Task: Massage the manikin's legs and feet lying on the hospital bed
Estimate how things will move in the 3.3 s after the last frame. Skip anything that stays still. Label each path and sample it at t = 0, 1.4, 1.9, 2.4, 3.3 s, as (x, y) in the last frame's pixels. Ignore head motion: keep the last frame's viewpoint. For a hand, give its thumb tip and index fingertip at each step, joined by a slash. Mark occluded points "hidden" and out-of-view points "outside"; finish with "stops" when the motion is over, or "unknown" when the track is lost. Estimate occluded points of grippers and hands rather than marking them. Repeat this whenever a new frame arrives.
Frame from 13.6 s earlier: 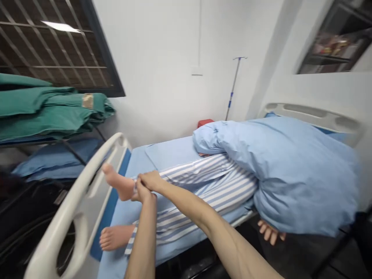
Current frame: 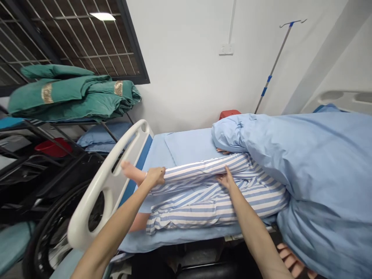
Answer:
manikin's right leg in striped pajamas: (195, 172) (204, 150) (197, 159) (209, 153) (200, 159)
right hand: (224, 167)/(221, 169) (246, 145)/(238, 144) (230, 159)/(227, 159) (244, 149)/(237, 148) (237, 154)/(231, 153)

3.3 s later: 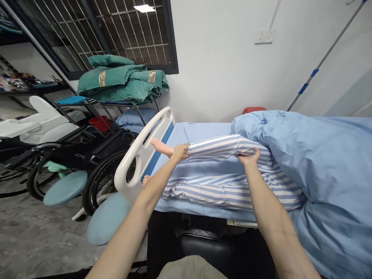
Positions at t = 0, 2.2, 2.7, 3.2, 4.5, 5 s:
manikin's right leg in striped pajamas: (215, 147) (206, 151) (206, 164) stops
manikin's left leg in striped pajamas: (212, 191) (212, 191) (212, 191) (203, 193) (206, 193) (207, 193)
left hand: (187, 156)/(189, 148) (174, 148)/(176, 143) (174, 166)/(177, 161) (173, 193)/(179, 187) stops
right hand: (254, 147)/(248, 146) (241, 154)/(236, 154) (241, 177)/(242, 177) (249, 206)/(249, 210) (228, 216)/(228, 220) (234, 218)/(236, 216)

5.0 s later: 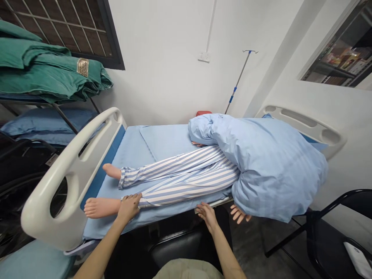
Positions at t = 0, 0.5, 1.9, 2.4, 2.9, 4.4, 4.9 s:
manikin's left leg in striped pajamas: (174, 191) (170, 186) (186, 174) (174, 182) (173, 181) (174, 178) (182, 175)
left hand: (135, 204)/(142, 196) (130, 195)/(137, 189) (157, 185)/(158, 175) (126, 190)/(134, 180) (137, 191)/(141, 180) (129, 185)/(137, 178) (151, 190)/(152, 179)
right hand: (200, 205)/(201, 203) (220, 183)/(210, 182) (241, 175)/(228, 172) (225, 180)/(214, 178) (227, 175)/(220, 174) (220, 177)/(213, 178) (229, 170)/(220, 170)

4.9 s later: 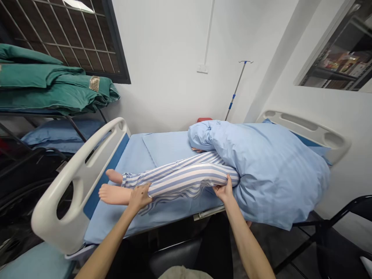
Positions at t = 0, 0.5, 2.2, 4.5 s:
manikin's left leg in striped pajamas: (180, 181) (183, 180) (180, 196) (185, 198)
left hand: (149, 196)/(151, 185) (160, 196)/(162, 186) (137, 212)/(142, 201) (129, 203)/(125, 209)
right hand: (226, 175)/(218, 176) (229, 173)/(221, 173) (199, 199)/(201, 198) (123, 180)/(127, 185)

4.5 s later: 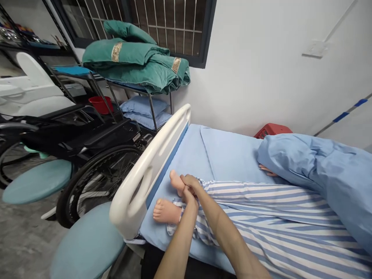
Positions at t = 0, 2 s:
manikin's right leg in striped pajamas: (244, 193) (255, 201)
left hand: (180, 202)/(175, 204) (160, 197)/(164, 197)
right hand: (182, 175)/(183, 181) (189, 184)/(189, 186)

